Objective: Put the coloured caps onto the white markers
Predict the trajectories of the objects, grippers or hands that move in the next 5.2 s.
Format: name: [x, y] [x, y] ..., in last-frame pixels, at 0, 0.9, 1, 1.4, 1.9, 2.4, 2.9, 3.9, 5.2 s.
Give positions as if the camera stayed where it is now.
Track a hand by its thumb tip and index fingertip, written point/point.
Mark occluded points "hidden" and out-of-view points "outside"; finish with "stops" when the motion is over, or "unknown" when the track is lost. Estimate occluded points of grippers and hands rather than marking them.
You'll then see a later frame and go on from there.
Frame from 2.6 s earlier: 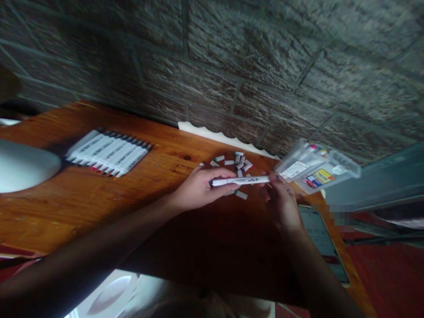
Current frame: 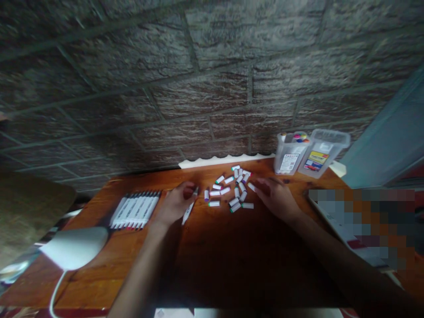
white marker with yellow nibs: [189, 207] [211, 188] [213, 189] [217, 190] [219, 193] [216, 188] [229, 190] [239, 198] [243, 214]
white cap with yellow end: [252, 187] [243, 195] [244, 194] [248, 197] [238, 203] [231, 204] hidden hidden [225, 214]
white cap with yellow end: hidden hidden hidden hidden hidden hidden hidden [253, 180] [260, 213]
left hand: [196, 195]/[193, 186] [197, 182]/[193, 179] [199, 183]/[194, 179] [204, 186]/[199, 181] [210, 190]/[205, 185] [225, 197]/[230, 194] [231, 199]/[235, 203] [237, 205]/[234, 217] [243, 217]/[242, 203]
right hand: [256, 188]/[255, 182] [235, 200]/[237, 195] [235, 199]/[236, 194] [240, 201]/[241, 198] [234, 206]/[233, 206] [237, 202]/[233, 207] [247, 190]/[246, 186] [255, 181]/[255, 176] [251, 192]/[245, 209]

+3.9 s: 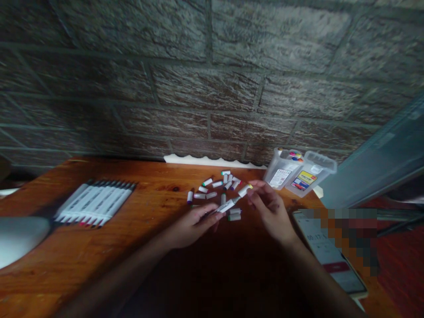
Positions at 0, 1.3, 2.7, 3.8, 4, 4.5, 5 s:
white marker with yellow nibs: [227, 207] [229, 224] [214, 227] [214, 233] [218, 237] [216, 231] [253, 192]
white cap with yellow end: hidden [209, 223] [196, 223] [195, 230] [202, 236] [199, 228] hidden
white cap with yellow end: [245, 190] [248, 226] [232, 232] [233, 237] [234, 241] [233, 236] hidden
left hand: [224, 214]/[218, 226] [228, 228]/[229, 212] [191, 180]/[212, 201] [203, 188]/[222, 209] [211, 195]/[227, 219] [196, 183]/[220, 205] [206, 202]/[217, 210]
right hand: [248, 191]/[248, 185] [242, 202]/[231, 219] [215, 236]/[215, 232] [220, 242]/[212, 233] [216, 244]/[212, 241] [213, 237]/[214, 234] [250, 197]/[249, 196]

